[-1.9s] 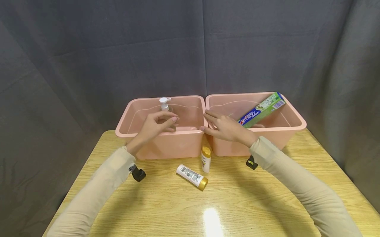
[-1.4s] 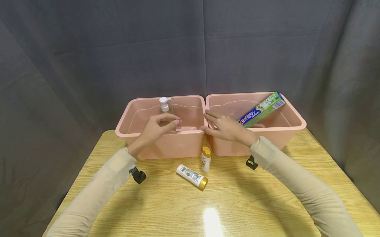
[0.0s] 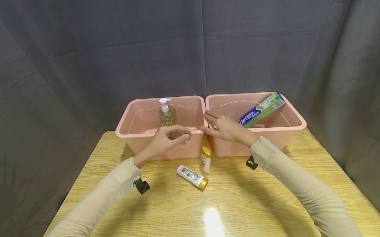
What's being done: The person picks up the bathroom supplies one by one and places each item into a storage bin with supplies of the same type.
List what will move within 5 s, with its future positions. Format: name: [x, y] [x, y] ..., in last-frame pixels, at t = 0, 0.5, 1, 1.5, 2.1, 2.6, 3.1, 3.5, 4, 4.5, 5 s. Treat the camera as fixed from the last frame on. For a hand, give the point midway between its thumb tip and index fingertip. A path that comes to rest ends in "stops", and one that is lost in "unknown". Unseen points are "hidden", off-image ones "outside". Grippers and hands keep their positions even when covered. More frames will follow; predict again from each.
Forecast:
left hand: [190, 135] [193, 139] [197, 145] [199, 148] [201, 150] [204, 150] [204, 153] [205, 154] [205, 154] [203, 152] [203, 151]

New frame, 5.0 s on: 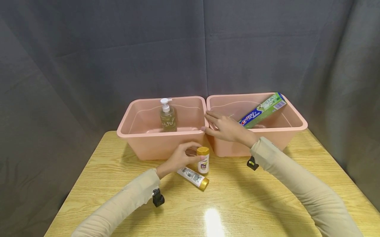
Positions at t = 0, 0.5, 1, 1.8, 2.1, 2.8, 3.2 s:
small white shampoo bottle with gold cap: [203, 161] [203, 158] [201, 156] [198, 152] [197, 150] [195, 143] [194, 136]
left hand: [204, 151] [204, 148] [201, 146] [197, 141] [197, 138] [194, 131] [192, 124]

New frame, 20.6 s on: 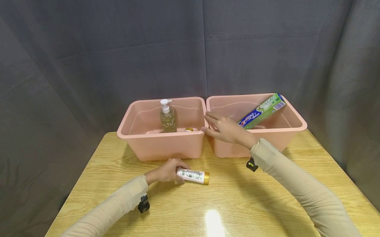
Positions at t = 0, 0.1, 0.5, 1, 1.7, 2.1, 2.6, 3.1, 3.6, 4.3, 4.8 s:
small white shampoo bottle with gold cap: [192, 176] [192, 176] [194, 174] [195, 172] [194, 162] [193, 157] [192, 155] [192, 151] [188, 142] [178, 129] [177, 124]
left hand: [188, 173] [188, 172] [189, 170] [190, 167] [189, 159] [187, 154] [186, 151] [186, 148] [181, 140] [172, 130] [171, 125]

